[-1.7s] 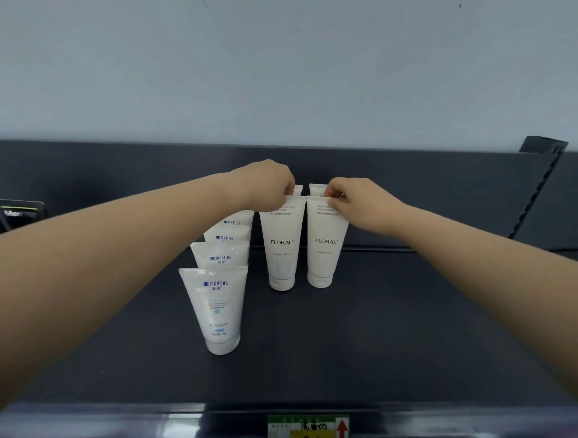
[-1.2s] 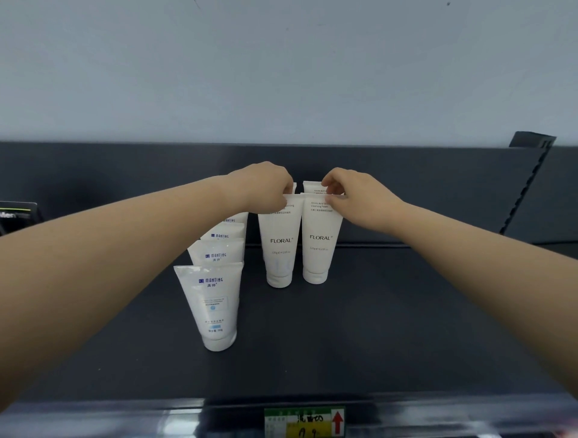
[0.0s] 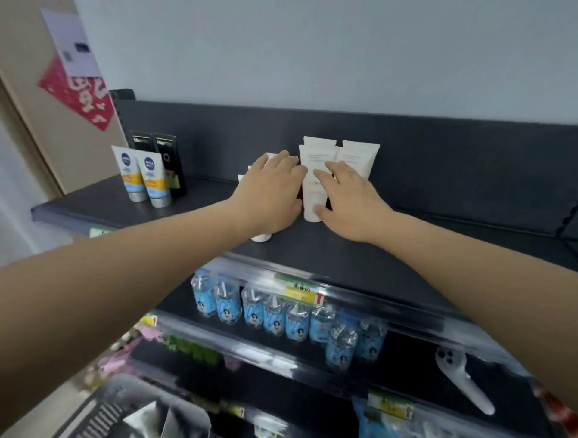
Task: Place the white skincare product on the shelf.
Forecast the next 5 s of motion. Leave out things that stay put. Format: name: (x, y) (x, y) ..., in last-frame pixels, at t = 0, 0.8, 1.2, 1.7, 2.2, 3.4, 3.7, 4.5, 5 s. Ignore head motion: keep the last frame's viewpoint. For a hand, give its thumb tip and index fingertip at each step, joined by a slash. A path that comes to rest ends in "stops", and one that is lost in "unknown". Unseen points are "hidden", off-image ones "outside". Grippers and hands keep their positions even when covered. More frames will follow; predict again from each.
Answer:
white FLORAL tube: hidden outside outside outside outside outside outside (40, 402) (102, 334)
white FLORAL tube: hidden (140, 422) (140, 422) (140, 422) (130, 429) (129, 425) (108, 413) (82, 366) (146, 326)
left hand: (297, 200)/(296, 174) (76, 378)/(73, 338) outside/(50, 418) outside outside outside outside (6, 378)/(24, 372) (78, 291)/(85, 298)
right hand: (314, 203)/(317, 167) (112, 368)/(108, 323) (98, 415)/(92, 383) (128, 412)/(120, 409) (141, 411)/(135, 417) (144, 402)/(139, 410) (123, 392)/(118, 396) (107, 336)/(94, 344) (173, 277)/(167, 292)

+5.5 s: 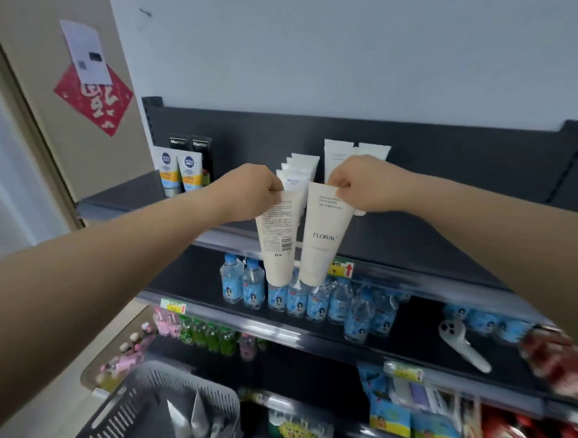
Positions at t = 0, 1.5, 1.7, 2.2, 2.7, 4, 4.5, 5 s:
white FLORAL tube: (278, 237) (340, 190) (340, 190) (340, 195) (343, 194) (336, 190) stops
white FLORAL tube: (323, 234) (374, 181) (372, 181) (372, 181) (371, 180) (371, 176) (380, 183) (380, 183)
left hand: (275, 191)/(267, 202) (337, 151)/(339, 153) (342, 151)/(343, 152) (343, 150)/(343, 159) (344, 154)/(341, 158) (332, 151)/(338, 149) (327, 166)/(331, 139) (262, 213)/(255, 175)
right hand: (345, 185)/(335, 195) (394, 160)/(382, 163) (393, 160)/(381, 163) (392, 157)/(378, 158) (389, 156)/(377, 158) (392, 154)/(382, 147) (359, 167)/(356, 138) (278, 209)/(271, 175)

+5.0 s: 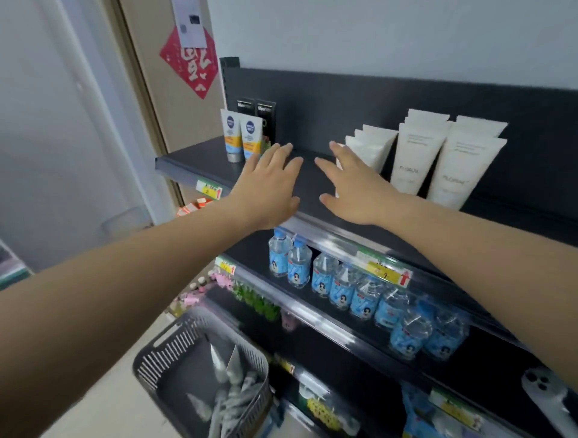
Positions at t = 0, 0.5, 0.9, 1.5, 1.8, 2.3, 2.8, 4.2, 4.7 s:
white FLORAL tube: (218, 364) (218, 364) (218, 364) (218, 364) (218, 364) (219, 370) (197, 369) (212, 270) (317, 236)
white FLORAL tube: (235, 365) (235, 365) (235, 365) (235, 365) (235, 365) (229, 373) (226, 370) (259, 273) (362, 246)
left hand: (300, 194)/(299, 149) (189, 252)/(182, 214) (160, 310)/(157, 280) (171, 353)/(179, 334) (195, 355)/(208, 342) (206, 365)/(214, 363) (185, 359)/(192, 357) (207, 233)/(212, 236) (322, 182)/(324, 187)
right hand: (320, 193)/(319, 152) (209, 240)/(202, 206) (182, 294)/(173, 268) (217, 337)/(208, 336) (228, 350)/(223, 352) (231, 353)/(225, 360) (231, 346)/(226, 351) (260, 238)/(262, 243) (380, 192)/(389, 196)

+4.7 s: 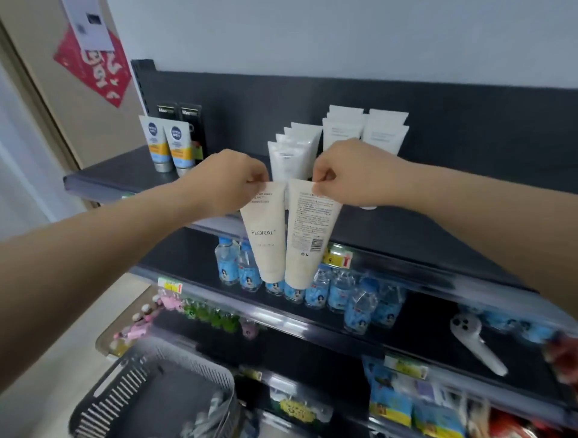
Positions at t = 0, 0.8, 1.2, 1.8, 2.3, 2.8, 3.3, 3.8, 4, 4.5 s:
white FLORAL tube: (266, 232) (342, 162) (338, 164) (338, 167) (338, 167) (337, 167) (338, 167) (340, 169) (338, 170) (345, 167)
white FLORAL tube: (309, 234) (390, 175) (392, 177) (384, 176) (384, 174) (383, 175) (382, 173) (384, 172) (385, 171) (390, 176)
left hand: (261, 177)/(265, 183) (347, 111)/(349, 116) (346, 117)/(350, 123) (349, 120)/(353, 127) (350, 120)/(354, 126) (348, 123)/(352, 128) (347, 123)/(349, 129) (334, 128)/(345, 133) (332, 132)/(342, 129) (316, 149)/(319, 117)
right hand: (317, 180)/(326, 183) (405, 125)/(407, 133) (414, 134)/(418, 143) (404, 129)/(406, 144) (413, 112)/(398, 116) (394, 135)/(390, 137) (389, 131)/(390, 135) (388, 128)/(390, 127) (391, 128)/(389, 119) (359, 139)/(346, 106)

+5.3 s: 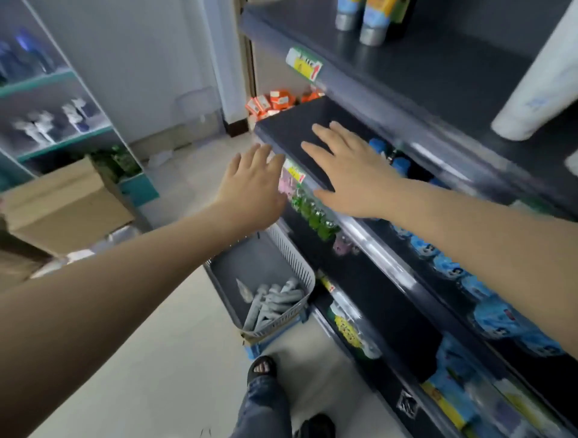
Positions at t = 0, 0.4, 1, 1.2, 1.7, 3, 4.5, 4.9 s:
white tube with teal seaweed print: (245, 291) (245, 291) (245, 291) (245, 291) (248, 295) (254, 255) outside outside
white tube with green leaf print: hidden hidden (268, 294) (268, 294) (268, 298) (284, 248) outside hidden
left hand: (287, 189)/(281, 146) (237, 248)/(241, 218) (238, 290)/(238, 278) (238, 294)/(242, 282) (242, 292)/(248, 293) (251, 239)/(255, 242) outside unknown
right hand: (312, 186)/(306, 134) (273, 245)/(263, 212) (275, 289)/(268, 272) (267, 298)/(271, 287) (266, 300)/(274, 297) (292, 236)/(296, 241) unknown

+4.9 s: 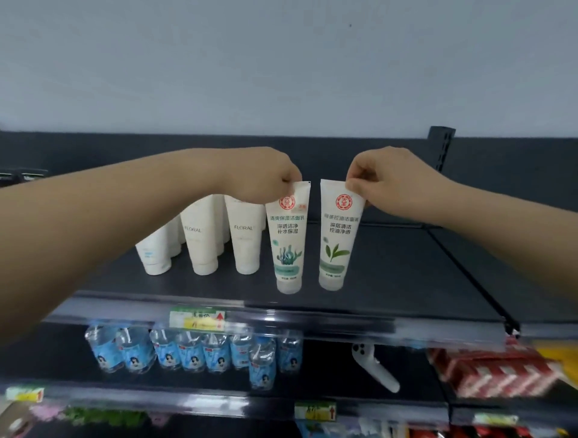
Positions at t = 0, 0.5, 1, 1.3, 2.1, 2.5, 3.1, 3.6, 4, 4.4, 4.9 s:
white tube with teal seaweed print: (288, 237) (297, 201) (292, 195) (292, 196) (293, 196) (293, 199) (293, 199) (293, 199) hidden hidden hidden
white tube with green leaf print: (339, 235) (338, 200) (323, 199) (320, 196) (319, 197) (321, 200) (321, 200) (321, 200) hidden hidden hidden
left hand: (290, 185)/(278, 200) (302, 167)/(298, 177) (295, 169)/(299, 176) (297, 169)/(300, 176) (295, 174)/(302, 172) (298, 173)/(305, 155) (270, 184)/(269, 156) (112, 252)/(99, 206) outside outside outside
right hand: (350, 178)/(347, 188) (347, 163)/(346, 169) (329, 169)/(329, 174) (327, 168)/(326, 173) (331, 169)/(325, 165) (324, 173)/(323, 151) (283, 189)/(287, 155) (120, 254)/(118, 204) outside outside outside

